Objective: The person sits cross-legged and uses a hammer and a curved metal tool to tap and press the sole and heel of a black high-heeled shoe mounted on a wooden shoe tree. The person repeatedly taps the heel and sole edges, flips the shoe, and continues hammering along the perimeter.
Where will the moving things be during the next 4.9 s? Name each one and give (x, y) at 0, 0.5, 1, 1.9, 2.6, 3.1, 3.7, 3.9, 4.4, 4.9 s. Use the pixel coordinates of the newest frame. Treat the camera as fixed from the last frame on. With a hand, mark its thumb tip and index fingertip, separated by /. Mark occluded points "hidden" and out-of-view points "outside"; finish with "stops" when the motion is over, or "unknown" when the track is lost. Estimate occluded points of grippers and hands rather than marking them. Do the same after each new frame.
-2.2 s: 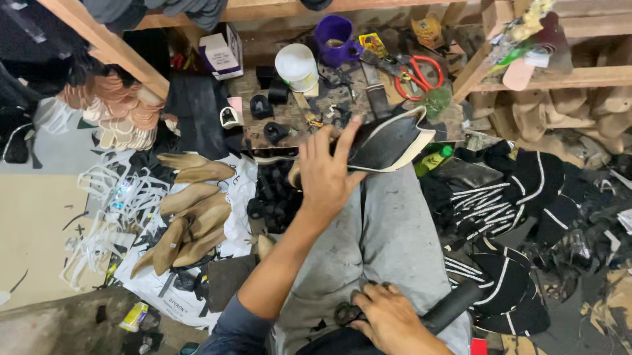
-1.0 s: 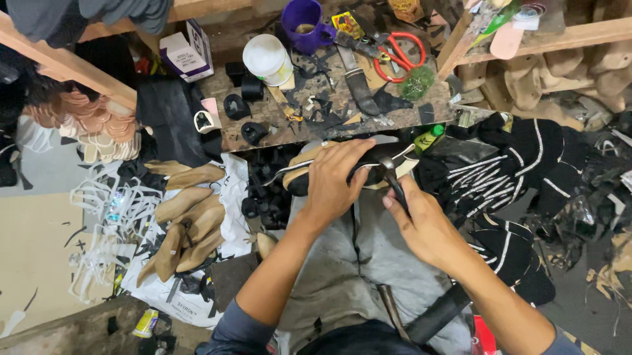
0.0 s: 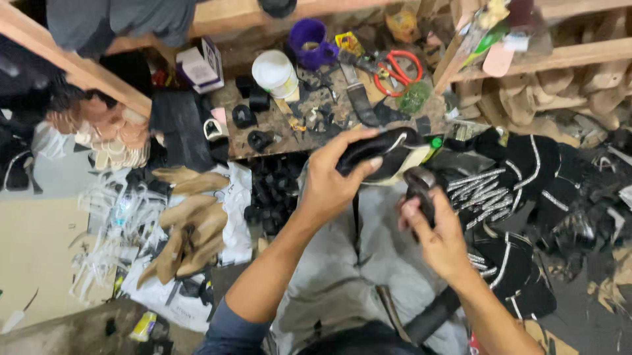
black shoe on wooden last: (370, 158) (332, 182) (344, 189) (347, 175) (345, 174) (363, 202) (319, 178) (329, 178) (302, 172) (343, 157)
dark metal pincers: (423, 202) (376, 230) (353, 246) (347, 224) (344, 227) (355, 288) (355, 288) (355, 288) (355, 288) (344, 287)
left hand: (375, 165)/(370, 135) (302, 196)/(276, 170) (316, 224)/(313, 202) (316, 200)/(313, 180) (316, 212)/(309, 179) (301, 224)/(308, 200) (288, 189)/(345, 184) (298, 186)/(353, 182) (275, 189)/(317, 163) (340, 184)/(321, 131)
right hand: (405, 205)/(405, 204) (365, 244)/(371, 238) (345, 266)/(341, 250) (346, 241)/(344, 231) (331, 237)/(340, 229) (412, 186)/(393, 191) (401, 225)/(398, 223) (406, 218)/(402, 219) (399, 218)/(394, 219) (347, 301)/(348, 273)

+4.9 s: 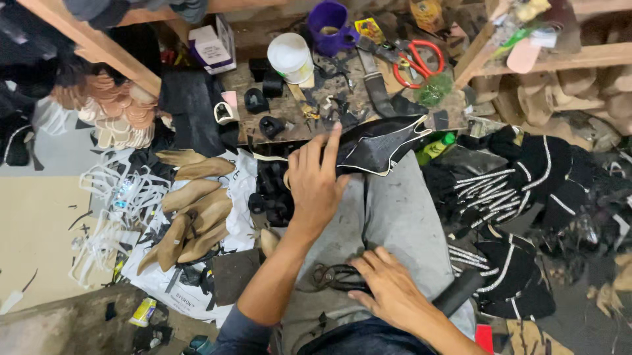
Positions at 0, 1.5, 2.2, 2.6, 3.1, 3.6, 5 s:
black shoe on wooden last: (360, 149) (370, 165) (373, 165) (376, 164) (376, 167) (375, 168) (372, 162)
dark metal pincers: (350, 279) (411, 186) (412, 188) (415, 191) (397, 227) (382, 297) (382, 297)
hammer with curved metal head and black handle: (444, 308) (444, 308) (444, 308) (444, 308) (444, 308) (429, 329) (421, 191)
left hand: (354, 176)/(340, 121) (378, 175)/(377, 141) (386, 169)/(387, 140) (391, 167)/(395, 141) (394, 169)/(391, 151) (366, 199)/(372, 149) (363, 183)/(370, 145)
right hand: (354, 294)/(355, 266) (426, 207)/(420, 190) (425, 202)/(418, 184) (407, 204)/(415, 195) (388, 243)/(396, 235) (449, 325)/(426, 297) (403, 200)/(410, 188)

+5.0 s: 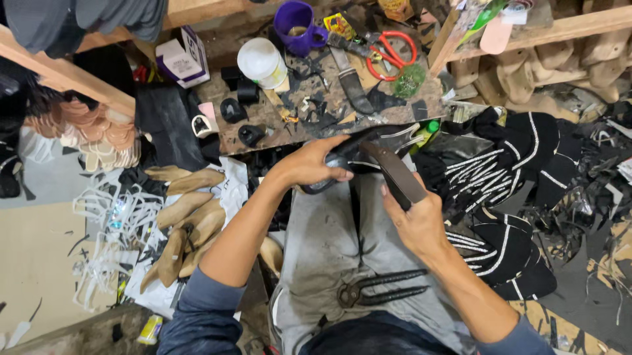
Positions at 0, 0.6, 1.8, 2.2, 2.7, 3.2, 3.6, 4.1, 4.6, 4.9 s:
black shoe on wooden last: (355, 158) (355, 167) (333, 169) (333, 171) (337, 169) (339, 166) (340, 166) (336, 172) (369, 178) (369, 172)
dark metal pincers: (379, 290) (379, 290) (339, 245) (332, 233) (340, 229) (346, 225) (346, 223) (343, 298) stops
hammer with curved metal head and black handle: (403, 184) (433, 327) (428, 318) (428, 318) (428, 318) (428, 318) (428, 318) (429, 317) (476, 274) (380, 237)
left hand: (348, 181)/(353, 141) (395, 182)/(390, 141) (316, 207)/(319, 168) (316, 211)/(318, 171) (322, 202)/(320, 175) (324, 199)/(322, 169) (329, 193)/(326, 161) (322, 218)/(312, 165) (349, 211)/(345, 173) (349, 210)/(345, 174)
right hand: (388, 194)/(394, 182) (441, 299)/(444, 287) (349, 242)/(337, 232) (336, 239)/(339, 229) (350, 235)/(356, 226) (355, 232)/(357, 223) (351, 226)/(354, 218) (432, 310)/(422, 277) (457, 284)/(451, 261) (388, 246)/(392, 225)

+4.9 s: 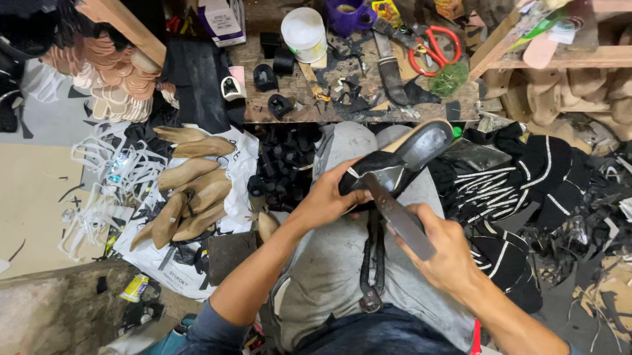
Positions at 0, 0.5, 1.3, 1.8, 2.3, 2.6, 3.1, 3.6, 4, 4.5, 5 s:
black shoe on wooden last: (397, 163) (398, 166) (396, 166) (394, 169) (389, 167) (411, 226) (349, 166) (322, 158) (312, 137) (365, 174) (376, 204)
dark metal pincers: (372, 266) (372, 266) (372, 266) (372, 266) (372, 266) (372, 266) (372, 266) (367, 270) (338, 288) stops
hammer with curved metal head and black handle: (407, 225) (418, 210) (452, 192) (500, 207) (458, 245) (442, 300) stops
left hand: (371, 198)/(371, 161) (374, 196)/(373, 163) (371, 197)/(371, 164) (369, 196)/(370, 167) (358, 200)/(361, 154) (335, 248)/(388, 218) (308, 174)/(373, 163) (277, 164)/(347, 156) (264, 145)/(334, 139) (323, 177)/(372, 162) (360, 181)/(364, 151)
right hand: (403, 239)/(410, 219) (406, 221)/(407, 209) (426, 205)/(435, 192) (463, 218)/(458, 212) (434, 251)/(428, 239) (496, 239)/(468, 234) (405, 261)/(426, 209) (370, 258)/(362, 225) (350, 321)/(324, 317) (355, 258)/(392, 194) (412, 221)/(375, 230)

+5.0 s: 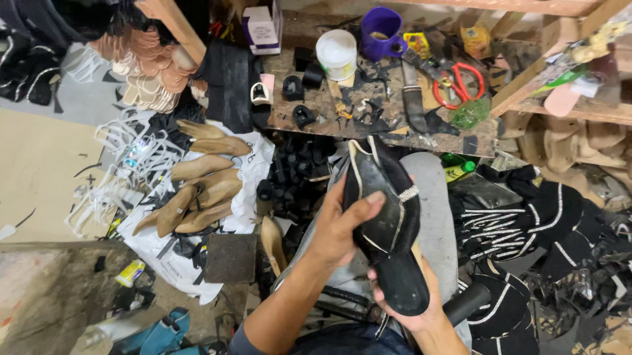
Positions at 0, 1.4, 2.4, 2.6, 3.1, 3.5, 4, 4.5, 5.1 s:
black shoe on wooden last: (387, 225) (323, 192) (347, 216) (348, 198) (364, 219) (341, 179) (409, 157) (423, 167) (426, 178)
dark metal pincers: (346, 306) (346, 306) (346, 306) (346, 306) (346, 306) (335, 301) (353, 282) (375, 293) (513, 209)
left hand: (377, 199)/(384, 172) (317, 178)/(307, 155) (281, 166)/(333, 154) (297, 176)/(367, 174) (295, 181)/(353, 169) (324, 162)/(336, 137) (419, 169)/(416, 125) (429, 178)/(437, 136) (439, 187)/(454, 147)
right hand: (419, 247)/(381, 251) (331, 181)/(333, 158) (383, 274)/(355, 245) (349, 275)/(378, 228) (347, 308)/(361, 250) (333, 316)/(339, 280) (355, 288)/(364, 281) (388, 341)/(386, 329) (462, 223)/(476, 214)

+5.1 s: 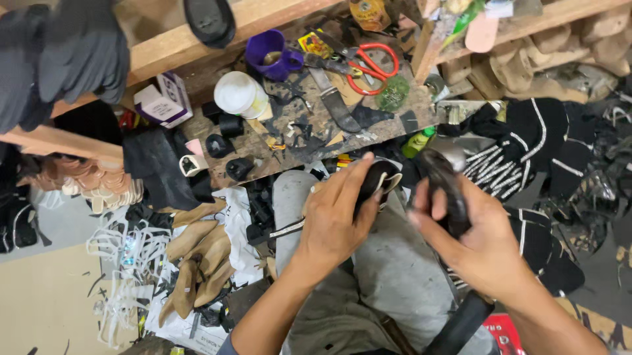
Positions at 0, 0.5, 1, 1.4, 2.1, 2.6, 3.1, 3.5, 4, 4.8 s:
black shoe on wooden last: (357, 192) (352, 198) (354, 203) (355, 197) (353, 193) (343, 190) (351, 188) (357, 189) (356, 190) (355, 200)
dark metal pincers: (447, 195) (419, 177) (433, 230) (403, 222) (404, 207) (395, 206) (397, 199) (404, 195) (406, 193) (408, 187)
left hand: (376, 194)/(368, 152) (374, 202)/(368, 164) (374, 215)/(368, 171) (369, 209)/(365, 162) (371, 199)/(368, 152) (356, 191)/(353, 153) (361, 181)/(358, 150) (369, 183)/(366, 154) (369, 181)/(369, 155) (371, 173)/(375, 158)
right hand: (415, 219)/(425, 205) (396, 193)/(403, 178) (429, 237)/(416, 241) (390, 223)/(390, 235) (418, 224)/(403, 197) (404, 214)/(403, 201) (407, 209)/(405, 196) (415, 205)/(418, 193) (412, 205)/(419, 188) (427, 200)/(419, 185)

